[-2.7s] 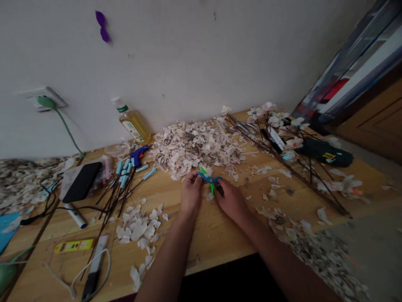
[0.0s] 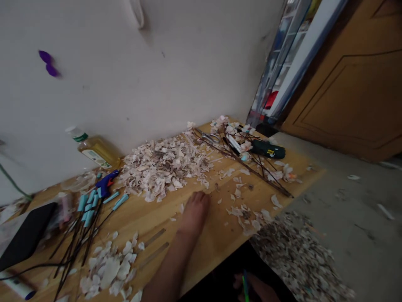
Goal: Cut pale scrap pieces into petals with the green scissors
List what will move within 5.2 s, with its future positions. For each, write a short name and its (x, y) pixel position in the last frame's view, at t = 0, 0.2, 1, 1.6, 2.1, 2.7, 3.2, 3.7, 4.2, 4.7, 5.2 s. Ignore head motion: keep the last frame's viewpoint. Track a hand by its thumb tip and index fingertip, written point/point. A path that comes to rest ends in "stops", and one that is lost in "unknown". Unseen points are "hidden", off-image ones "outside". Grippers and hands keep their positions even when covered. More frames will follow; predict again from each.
green and blue scissors: hidden (244, 286) (233, 288) (238, 279) (233, 273) (237, 265) (278, 236) (236, 208) (256, 206) (223, 164) (270, 201)
left hand: (205, 205)/(210, 201) (233, 225)/(241, 216) (284, 240)/(289, 227) (277, 204)/(273, 195) (190, 180)/(187, 178) (182, 190)/(181, 187) (184, 189)/(182, 185) (179, 189)/(180, 187) (178, 188)/(177, 186) (175, 188)/(174, 186) (179, 189)/(179, 187)

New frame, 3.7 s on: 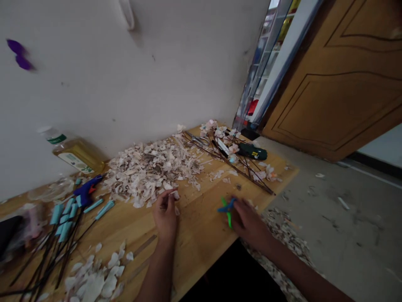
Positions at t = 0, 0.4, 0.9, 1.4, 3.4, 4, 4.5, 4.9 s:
green and blue scissors: (227, 209) (245, 205) (214, 166) (257, 200) (249, 212) (182, 205) (184, 200) (185, 200)
pale scrap piece: (175, 194) (172, 192) (168, 190) (173, 192) (169, 194) (166, 199) (171, 196) (171, 195)
right hand: (234, 218)/(228, 206) (245, 217)/(244, 200) (216, 176)/(218, 171) (254, 210)/(259, 209) (251, 225)/(249, 214) (190, 214)/(188, 204) (191, 210)/(190, 207) (191, 211)/(188, 204)

